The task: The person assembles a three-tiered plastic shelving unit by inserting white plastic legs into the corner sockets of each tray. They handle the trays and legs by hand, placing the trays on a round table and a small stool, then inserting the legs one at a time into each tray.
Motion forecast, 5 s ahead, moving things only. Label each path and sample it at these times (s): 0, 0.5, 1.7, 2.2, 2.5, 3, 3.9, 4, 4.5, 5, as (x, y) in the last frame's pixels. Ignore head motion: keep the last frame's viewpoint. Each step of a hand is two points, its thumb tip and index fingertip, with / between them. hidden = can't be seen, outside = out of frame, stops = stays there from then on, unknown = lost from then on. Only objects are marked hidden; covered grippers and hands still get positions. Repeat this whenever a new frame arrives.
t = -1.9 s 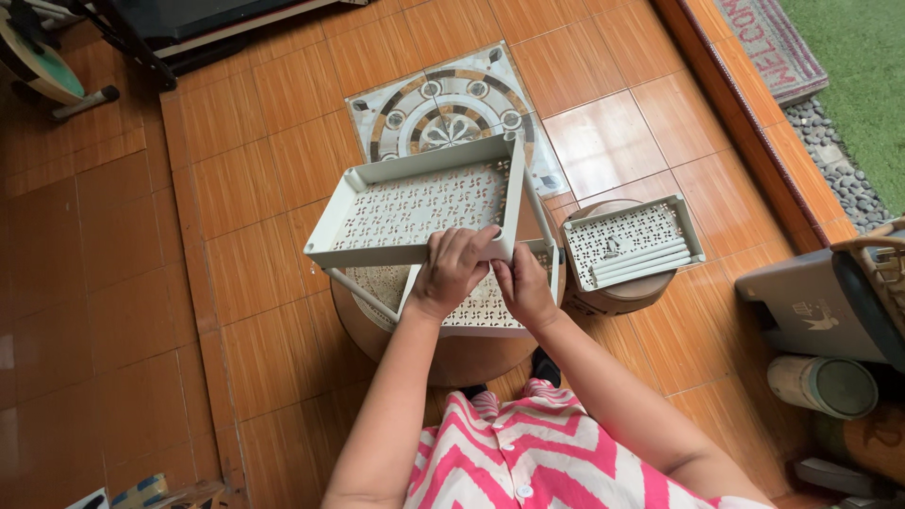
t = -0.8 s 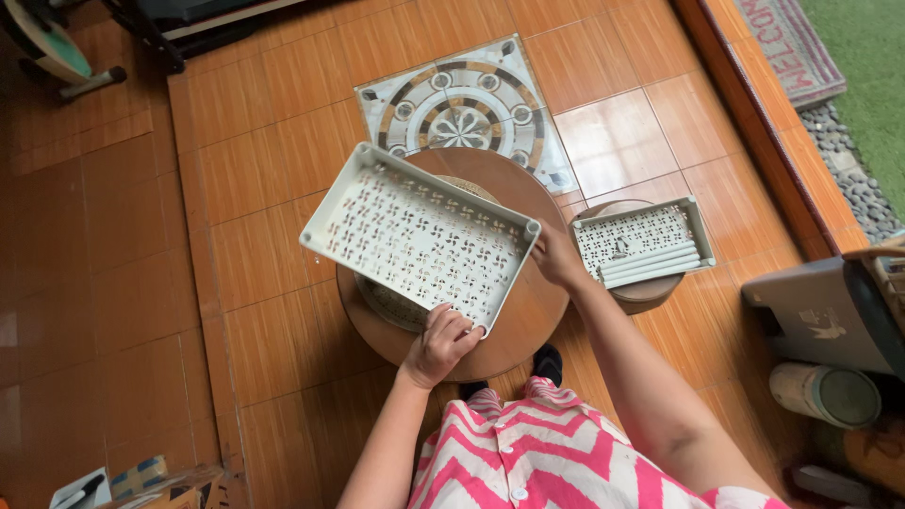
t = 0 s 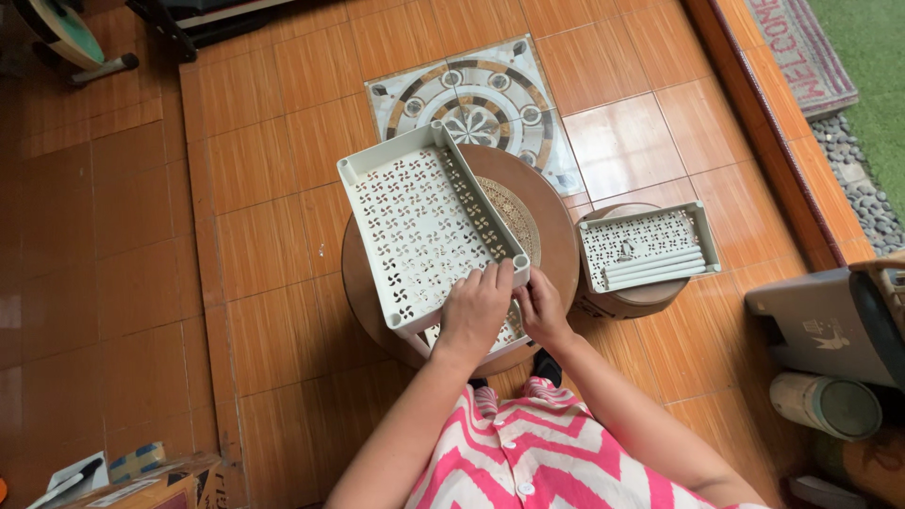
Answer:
white perforated plastic tray: (430, 226) (437, 220) (450, 229) (437, 226) (430, 237) (436, 244) (417, 192) (417, 189) (442, 169) (428, 196)
white perforated tray with wheels: (464, 304) (469, 308) (461, 279) (452, 274) (448, 282) (441, 284) (425, 289) (427, 288) (444, 303) (440, 285)
white plastic tube leg: hidden hidden hidden hidden hidden hidden (490, 293) (484, 292) (469, 296) (499, 324)
white plastic tube leg: hidden hidden hidden hidden hidden hidden (517, 306) (516, 305) (537, 300) hidden
white plastic tube leg: (417, 344) (423, 332) hidden hidden hidden hidden (335, 248) (333, 243) (354, 225) (351, 264)
left hand: (504, 286)/(506, 263) (508, 275)/(512, 248) (359, 301)/(375, 300) (490, 323)/(506, 301) (540, 292)/(536, 276) (536, 296)/(539, 291) (495, 277)/(489, 257) (489, 276)/(475, 258) (471, 278)/(462, 255) (507, 313)/(504, 302)
right hand: (515, 288)/(513, 270) (526, 278)/(530, 264) (451, 296)/(453, 300) (552, 226)/(546, 237) (537, 262)/(533, 276) (543, 271)/(540, 293) (509, 268)/(494, 233) (491, 261)/(487, 231) (478, 241)/(468, 196) (476, 297)/(472, 277)

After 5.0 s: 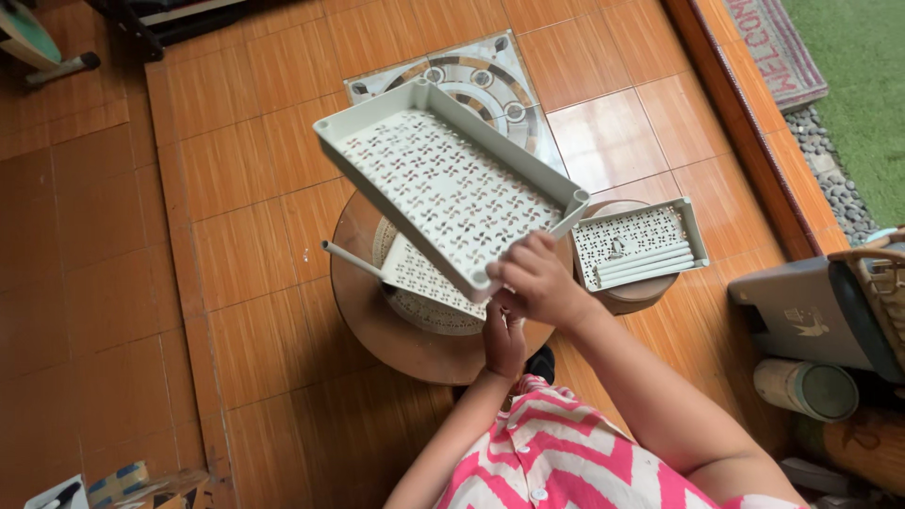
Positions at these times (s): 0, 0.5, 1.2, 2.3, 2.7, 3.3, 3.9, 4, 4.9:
white perforated plastic tray: (447, 187) (469, 221) (558, 201) (655, 244) (638, 250) (637, 254) (631, 244) stops
white plastic tube leg: (505, 317) (529, 344) (500, 343) (500, 343) (500, 343) (500, 343) (500, 343) (500, 343) (516, 331)
white plastic tube leg: (353, 260) (373, 273) (392, 180) stops
left hand: (515, 305)/(511, 294) (556, 335)/(563, 298) (442, 223)/(451, 218) (610, 294)/(597, 289) (596, 294)/(588, 289) (594, 296)/(567, 291) (611, 340)/(608, 333) (604, 355)/(601, 347) (452, 331)/(460, 304)
right hand: (492, 289)/(489, 270) (531, 313)/(524, 308) (643, 300)/(651, 297) (673, 272)/(663, 277) (651, 276)/(650, 278) (649, 278)/(644, 288) (632, 306)/(626, 311) (624, 314)/(618, 318) (513, 335)/(516, 326)

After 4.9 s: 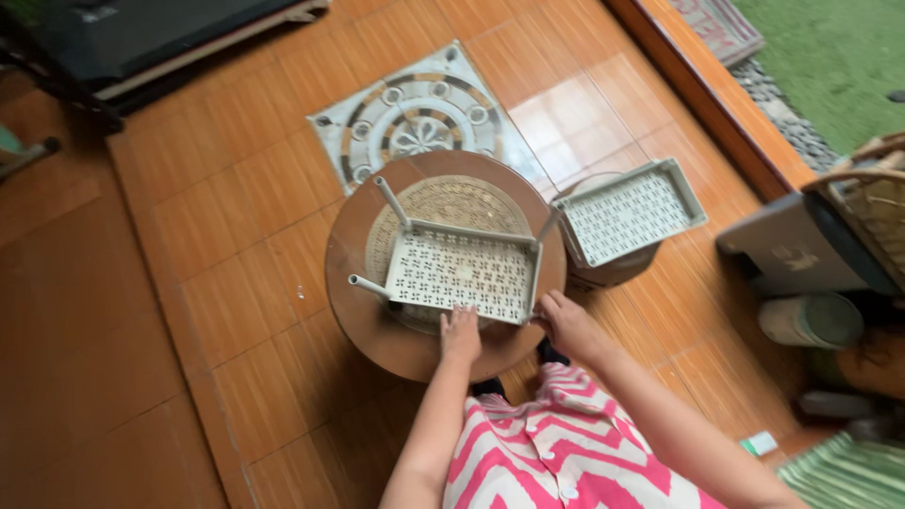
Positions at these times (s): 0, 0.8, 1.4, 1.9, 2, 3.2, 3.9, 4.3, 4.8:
white perforated tray with wheels: (462, 273) (439, 287) stops
white plastic tube leg: (539, 317) (531, 270) (522, 265) (522, 269) (521, 268) (526, 254) (530, 262) (525, 258) (523, 256)
left hand: (471, 331)/(473, 303) (472, 323)/(476, 315) (476, 321)/(479, 317) (483, 311)/(485, 312) (483, 311)/(485, 312) (490, 306)/(494, 303) stops
right hand: (539, 321)/(540, 311) (519, 261)/(528, 269) (508, 259)/(523, 258) (530, 285)/(534, 273) (529, 287)/(530, 274) (541, 273)/(530, 247) (525, 270)/(543, 258) (538, 267)/(533, 252) (520, 268)/(527, 252)

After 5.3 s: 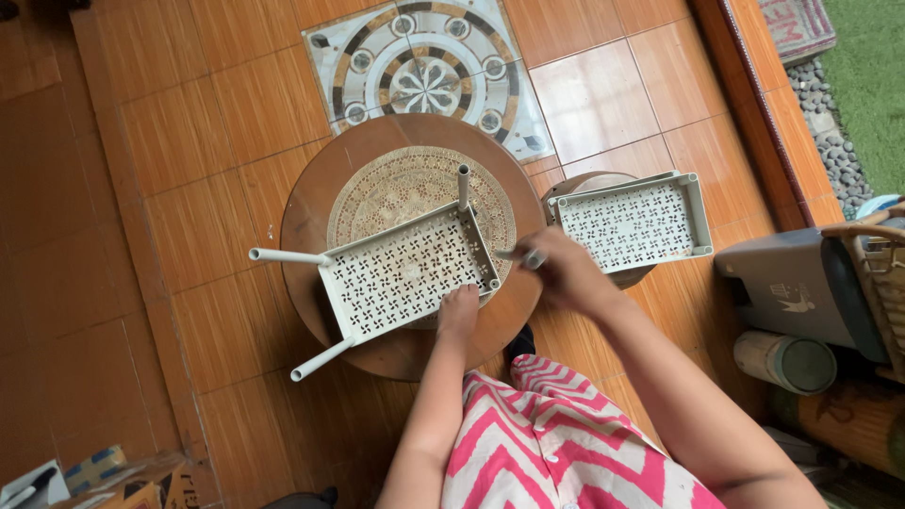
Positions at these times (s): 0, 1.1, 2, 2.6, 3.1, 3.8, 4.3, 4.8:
white plastic tube leg: (519, 257) (656, 258) (640, 255) stops
left hand: (466, 303)/(471, 292) (609, 296)/(603, 273) (524, 285)/(530, 278) (453, 302)/(455, 297) (453, 303)/(459, 303) stops
right hand: (535, 266)/(522, 252) (621, 271)/(621, 276) (554, 278)/(551, 285) (461, 184)/(477, 178) (464, 189)/(468, 180) (473, 191)/(471, 185) (467, 188)/(478, 175) (475, 190)/(470, 167)

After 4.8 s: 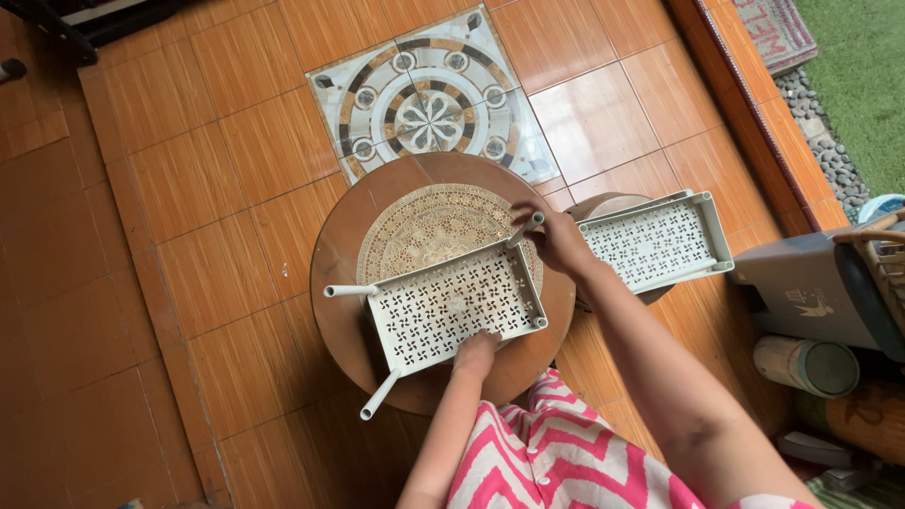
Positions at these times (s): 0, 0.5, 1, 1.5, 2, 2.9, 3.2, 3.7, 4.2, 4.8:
white perforated tray with wheels: (455, 305) (455, 308) (463, 312) (469, 310) (469, 310) (469, 310) (464, 298) (462, 308) (463, 292) (473, 276)
white plastic tube leg: (525, 230) (528, 233) (599, 261) (677, 282) (645, 231) stops
white plastic tube leg: (379, 396) (379, 396) (379, 396) (379, 396) (379, 396) (379, 396) (401, 371) (407, 367) (412, 377) (435, 367)
left hand: (488, 343)/(494, 342) (487, 342)/(494, 341) (533, 341)/(525, 307) (635, 329)/(626, 318) (603, 348)/(609, 339) (475, 369)/(474, 364) (419, 371)/(406, 355) (423, 365)/(416, 346) (430, 362)/(430, 345) (433, 327)/(411, 304)
right hand: (522, 232)/(515, 210) (525, 236)/(523, 230) (614, 237)/(621, 222) (631, 317)/(626, 311) (658, 290)/(657, 300) (521, 331)/(523, 333) (428, 389)/(422, 362) (404, 377)/(405, 368) (407, 391)/(407, 378) (428, 350)/(430, 376)

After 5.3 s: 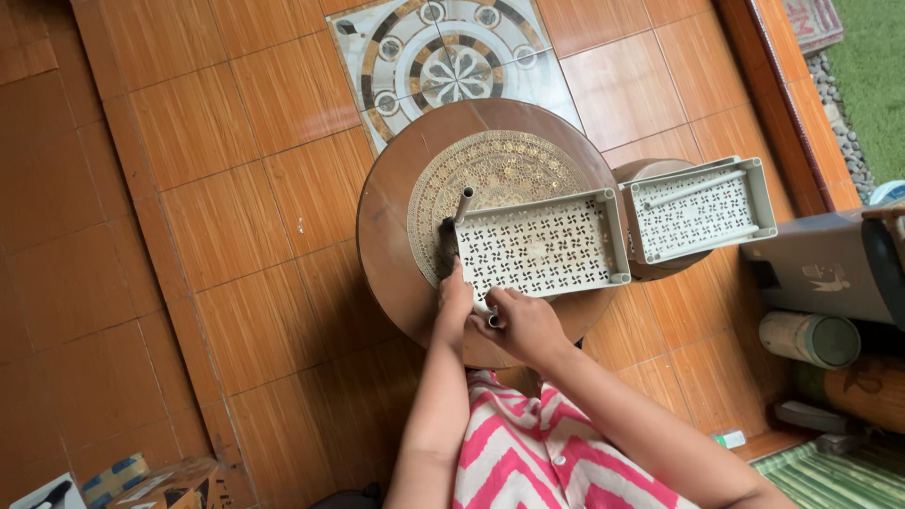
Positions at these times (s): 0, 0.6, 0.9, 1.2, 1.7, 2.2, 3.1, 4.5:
white perforated tray with wheels: (539, 249) (527, 231) (529, 231) (533, 235) (531, 235) (530, 236) (530, 238) (547, 237)
white plastic tube leg: (488, 315) (490, 317) (499, 322) (485, 322) (492, 321) (493, 320) (499, 330) (709, 242)
left hand: (464, 282)/(457, 256) (465, 285)/(447, 261) (465, 286)/(450, 261) (464, 284)/(451, 258) (463, 286)/(449, 261) (464, 286)/(449, 261) (464, 288)/(449, 260) (692, 278)/(685, 250)
right hand: (478, 321)/(495, 311) (488, 327)/(496, 311) (490, 331)/(496, 330) (467, 329)/(489, 344) (488, 335)/(498, 327) (504, 334)/(490, 325) (505, 337)/(499, 323) (693, 245)/(691, 249)

